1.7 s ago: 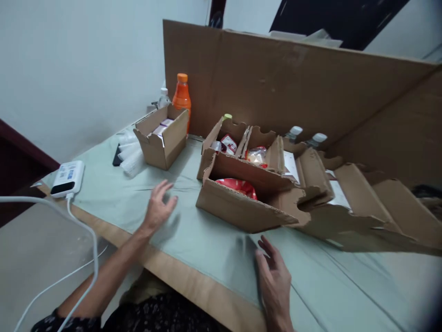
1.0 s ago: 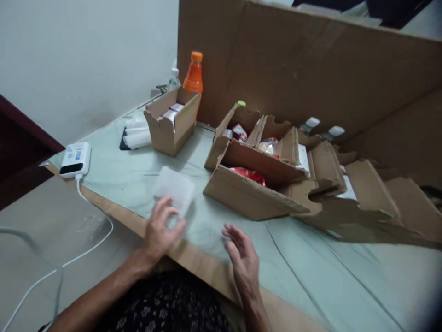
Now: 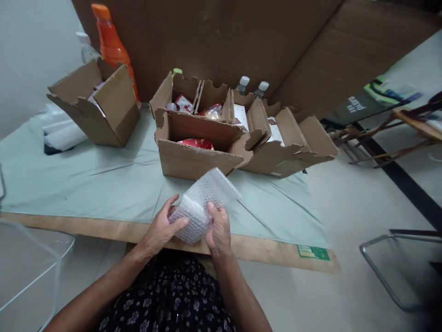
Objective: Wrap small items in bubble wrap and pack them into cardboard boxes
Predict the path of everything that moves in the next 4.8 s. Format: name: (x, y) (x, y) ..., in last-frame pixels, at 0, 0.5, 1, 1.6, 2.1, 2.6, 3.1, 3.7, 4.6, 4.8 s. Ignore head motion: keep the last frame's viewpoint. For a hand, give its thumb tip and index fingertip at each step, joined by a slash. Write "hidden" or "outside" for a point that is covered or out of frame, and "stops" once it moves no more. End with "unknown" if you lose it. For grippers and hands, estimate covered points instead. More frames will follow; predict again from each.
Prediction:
bubble wrap sheet: (200, 205) (190, 223) (189, 208) (188, 201) (201, 200) (199, 193) (199, 193) (188, 206) (143, 199) (143, 200)
left hand: (186, 216)/(179, 197) (180, 222)/(179, 224) (150, 191)/(149, 187) (164, 200)/(170, 193) (165, 195)/(167, 186) (175, 175)/(166, 161) (169, 173)/(156, 155) (142, 195)/(142, 195) (112, 241)/(135, 222) (120, 262)/(144, 228)
right hand: (210, 200)/(209, 198) (198, 224)/(201, 208) (244, 204)/(240, 209) (201, 204)/(197, 193) (243, 204)/(242, 199) (221, 186)/(222, 181) (229, 187)/(230, 177) (231, 209)/(231, 212) (176, 236)/(166, 222) (179, 248)/(156, 237)

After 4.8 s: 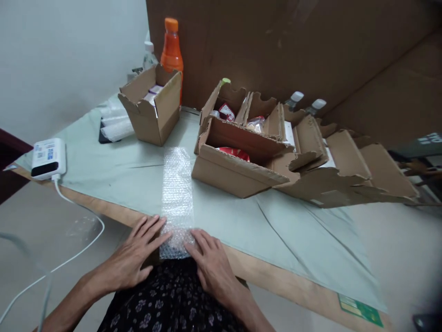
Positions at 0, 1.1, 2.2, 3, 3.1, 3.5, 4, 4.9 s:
bubble wrap sheet: (178, 203) (173, 193) (169, 196) (170, 200) (170, 200) (173, 203) (173, 217) (266, 162)
left hand: (145, 258)/(173, 231) (156, 214)/(157, 203) (155, 218)/(157, 213) (158, 213)/(160, 204) (158, 217)/(160, 205) (163, 205)/(163, 198) (170, 216)/(167, 205) (195, 203)/(195, 200)
right hand: (202, 260)/(182, 243) (186, 229)/(186, 212) (183, 225)/(179, 215) (177, 229)/(171, 215) (178, 225)/(171, 214) (178, 222)/(176, 205) (185, 223)/(184, 212) (279, 158)/(280, 152)

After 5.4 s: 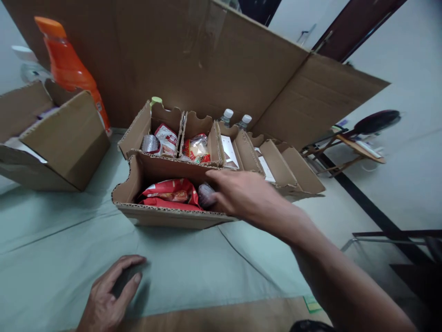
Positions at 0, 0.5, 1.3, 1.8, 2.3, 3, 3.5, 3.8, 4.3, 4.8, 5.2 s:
bubble wrap sheet: (206, 195) (109, 147) stops
cardboard box with red snack bags: (173, 196) (176, 199) (138, 258) (109, 254) (100, 188) (104, 145) (105, 143) (92, 146) stops
cardboard box with white and purple packs: (54, 138) (54, 138) (54, 138) (54, 138) (54, 138) (54, 138) (54, 138) (54, 138) (7, 169) (128, 294) (180, 226)
left hand: (136, 273)/(140, 262) (150, 224)/(137, 197) (97, 271)/(86, 227) (58, 284)/(69, 246) (79, 243)/(78, 227) (83, 183)/(82, 176) (56, 260)/(68, 246) (56, 259)/(68, 246) outside outside/(31, 278) (115, 254)/(115, 221)

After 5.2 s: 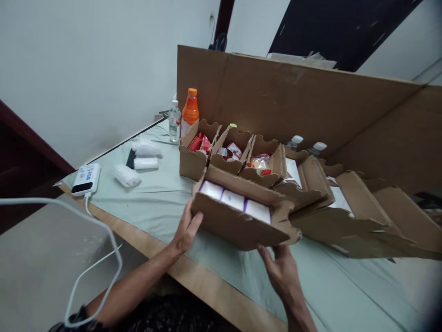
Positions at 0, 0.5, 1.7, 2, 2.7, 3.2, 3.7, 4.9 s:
cardboard box with white and purple packs: (242, 212) (265, 207) (265, 207) (265, 207) (258, 207) (253, 201) stops
bubble wrap sheet: (127, 176) (128, 176) (202, 266) (198, 249) (228, 247) (228, 247) (228, 247) (192, 247)
left hand: (199, 211)/(197, 196) (135, 182)/(126, 170) (205, 234)/(202, 232) (177, 215)/(174, 210) (219, 221)/(216, 197) (205, 225)/(206, 204) (198, 236)/(200, 231) (183, 239)/(190, 228)
right hand: (257, 241)/(261, 234) (278, 261)/(275, 253) (217, 268)/(225, 240) (260, 280)/(255, 283) (276, 237)/(276, 230) (272, 254)/(269, 242) (299, 295)/(295, 285) (209, 287)/(202, 278)

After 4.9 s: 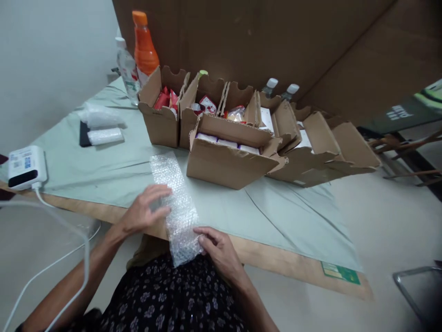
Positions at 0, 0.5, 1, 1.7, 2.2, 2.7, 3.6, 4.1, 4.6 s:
bubble wrap sheet: (177, 208) (169, 187) (171, 188) (171, 194) (175, 194) (176, 200) (199, 215) (221, 197) (205, 193)
left hand: (167, 204)/(173, 193) (164, 201)/(162, 186) (165, 214)/(164, 196) (164, 218)/(165, 204) (166, 196)/(166, 190) (168, 194)/(169, 188) (193, 217)/(192, 213) (207, 202)/(209, 193) (179, 196)/(180, 181)
right hand: (198, 236)/(191, 231) (194, 216)/(188, 202) (186, 216)/(175, 212) (182, 216)/(175, 212) (182, 215)/(177, 203) (183, 215)/(179, 199) (208, 226)/(204, 210) (227, 210)/(224, 198) (227, 199)/(221, 201)

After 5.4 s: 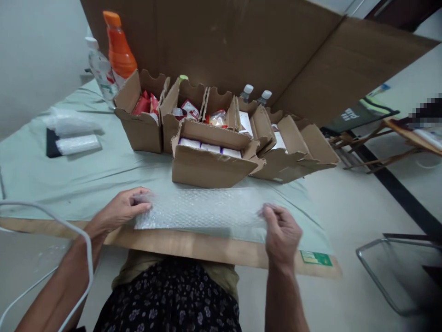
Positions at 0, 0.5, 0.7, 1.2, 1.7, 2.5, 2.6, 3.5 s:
bubble wrap sheet: (200, 208) (202, 210) (206, 211) (193, 208) (180, 205) (178, 206) (179, 206) (174, 218)
left hand: (152, 206)/(154, 200) (168, 210)/(169, 206) (166, 210)/(167, 206) (207, 232)/(213, 224) (177, 203)/(174, 187) (185, 215)/(191, 205) (184, 215)/(192, 205) (146, 210)/(137, 192)
right hand: (264, 206)/(261, 206) (189, 223)/(184, 211) (253, 216)/(250, 212) (245, 214)/(247, 218) (204, 208)/(201, 202) (201, 205)/(196, 200) (202, 205)/(197, 200) (210, 215)/(213, 215)

